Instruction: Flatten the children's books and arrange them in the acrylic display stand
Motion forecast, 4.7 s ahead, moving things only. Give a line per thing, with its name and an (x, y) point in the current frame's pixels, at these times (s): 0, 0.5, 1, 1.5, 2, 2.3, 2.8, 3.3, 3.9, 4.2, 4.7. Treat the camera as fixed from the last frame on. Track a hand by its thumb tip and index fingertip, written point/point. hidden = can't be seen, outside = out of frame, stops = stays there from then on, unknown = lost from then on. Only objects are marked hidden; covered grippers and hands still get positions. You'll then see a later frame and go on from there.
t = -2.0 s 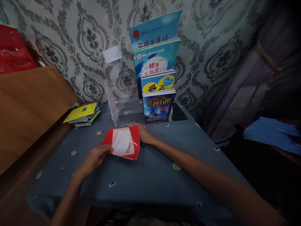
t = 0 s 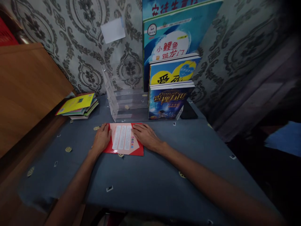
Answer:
red picture puzzle book: (123, 139) (123, 139) (123, 139) (123, 139) (123, 139) (123, 139) (123, 139) (119, 135) (119, 134) (118, 134) (119, 132)
left hand: (110, 129)/(109, 125) (110, 127)/(110, 123) (110, 127)/(111, 123) (121, 131)/(123, 127) (137, 142)/(141, 135) (141, 154)/(143, 139) (140, 153)/(141, 141) (138, 146)/(135, 143) (136, 142)/(132, 143) (135, 142)/(131, 143) (122, 139)/(125, 136)
right hand: (134, 134)/(131, 132) (134, 131)/(130, 129) (140, 130)/(136, 127) (140, 130)/(136, 127) (140, 130)/(137, 127) (141, 130)/(137, 127) (140, 130)/(136, 127) (141, 130)/(136, 127) (142, 136)/(134, 133) (138, 138)/(132, 135) (137, 133)/(134, 130)

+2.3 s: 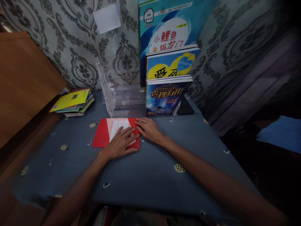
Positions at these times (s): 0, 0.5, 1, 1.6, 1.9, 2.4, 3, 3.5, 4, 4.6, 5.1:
red picture puzzle book: (117, 133) (117, 133) (115, 132) (114, 131) (113, 132) (114, 129) (114, 125) (99, 122) (99, 122) (91, 108) outside
left hand: (137, 150)/(140, 136) (137, 150)/(137, 137) (135, 142)/(132, 139) (132, 139)/(129, 139) (132, 138)/(127, 139) (118, 135)/(121, 132) (107, 129)/(107, 134) (95, 117)/(102, 119) (95, 119)/(96, 114) (91, 109)/(95, 99) (55, 24)/(53, 6)
right hand: (137, 127)/(133, 123) (137, 127)/(133, 123) (138, 127)/(133, 123) (139, 133)/(131, 129) (135, 135)/(129, 131) (133, 129)/(130, 127) (135, 122)/(133, 119) (130, 115)/(128, 114) (130, 118)/(128, 121) (126, 101)/(123, 101) (114, 9)/outside

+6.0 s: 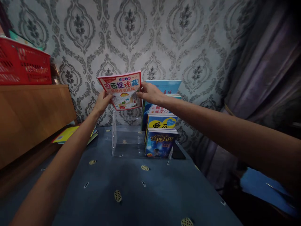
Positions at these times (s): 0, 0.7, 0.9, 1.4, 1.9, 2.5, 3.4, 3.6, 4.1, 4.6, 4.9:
red picture puzzle book: (123, 92) (126, 91) (127, 94) (129, 99) stops
left hand: (113, 95)/(114, 91) (119, 91)/(120, 89) (120, 93)/(121, 91) (120, 98)/(120, 98) (120, 102)/(120, 99) (120, 101)/(120, 99) (119, 103)/(119, 101) (119, 103)/(119, 101) (119, 104)/(119, 101) (114, 107)/(114, 103) (99, 132)/(100, 128)
right hand: (138, 94)/(135, 92) (134, 86)/(136, 74) (135, 88)/(136, 77) (143, 122)/(135, 119) (145, 177)/(140, 180) (147, 186)/(141, 185) (146, 179)/(142, 180) (146, 180)/(142, 180) (146, 180)/(142, 181) stops

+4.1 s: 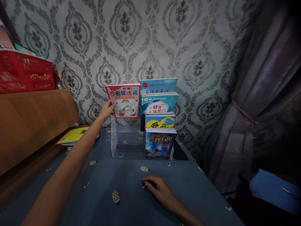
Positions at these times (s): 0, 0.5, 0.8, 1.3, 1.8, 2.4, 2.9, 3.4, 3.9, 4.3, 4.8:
yellow book with red edge: (76, 135) (76, 135) (76, 135) (78, 134) (79, 139) (80, 146) (80, 159) (84, 173) (87, 173) (96, 175) (115, 179)
left hand: (116, 105)/(116, 102) (112, 108)/(112, 104) (98, 133)/(100, 130) (88, 140)/(86, 138) (84, 148)/(84, 146) (83, 162)/(85, 156) (81, 177)/(84, 171) (83, 186)/(83, 179) (76, 173)/(74, 169) (85, 179)/(84, 174) (103, 184)/(103, 176)

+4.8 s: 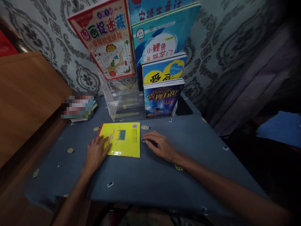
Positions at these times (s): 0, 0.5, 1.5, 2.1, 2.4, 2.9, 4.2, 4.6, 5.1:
yellow book with red edge: (118, 139) (132, 138) stops
left hand: (109, 144)/(108, 138) (119, 144)/(120, 139) (107, 128)/(113, 126) (109, 136)/(115, 131) (100, 153)/(110, 143) (102, 155)/(109, 148) (111, 134)/(114, 127) (111, 134)/(115, 126) (114, 131)/(117, 127)
right hand: (146, 140)/(141, 140) (147, 141)/(142, 140) (108, 160)/(105, 156) (108, 158)/(106, 156) (108, 158)/(107, 156) (108, 152)/(104, 149) (115, 136)/(110, 128) (114, 136)/(113, 129) (116, 137)/(114, 127)

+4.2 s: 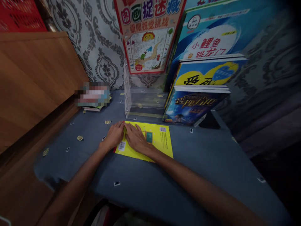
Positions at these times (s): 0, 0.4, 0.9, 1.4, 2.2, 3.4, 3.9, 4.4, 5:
left hand: (122, 130)/(126, 124) (122, 130)/(127, 123) (127, 128)/(129, 125) (127, 129)/(131, 123) (130, 128)/(134, 123) (146, 130)/(150, 125) (162, 135)/(166, 129) (162, 135)/(167, 131) (162, 139)/(169, 138)
right hand: (127, 134)/(123, 125) (126, 134)/(125, 126) (128, 135)/(127, 124) (130, 135)/(130, 126) (143, 136)/(141, 128) (159, 138)/(157, 130) (171, 136)/(164, 126) (174, 136)/(164, 127) (172, 137)/(162, 128)

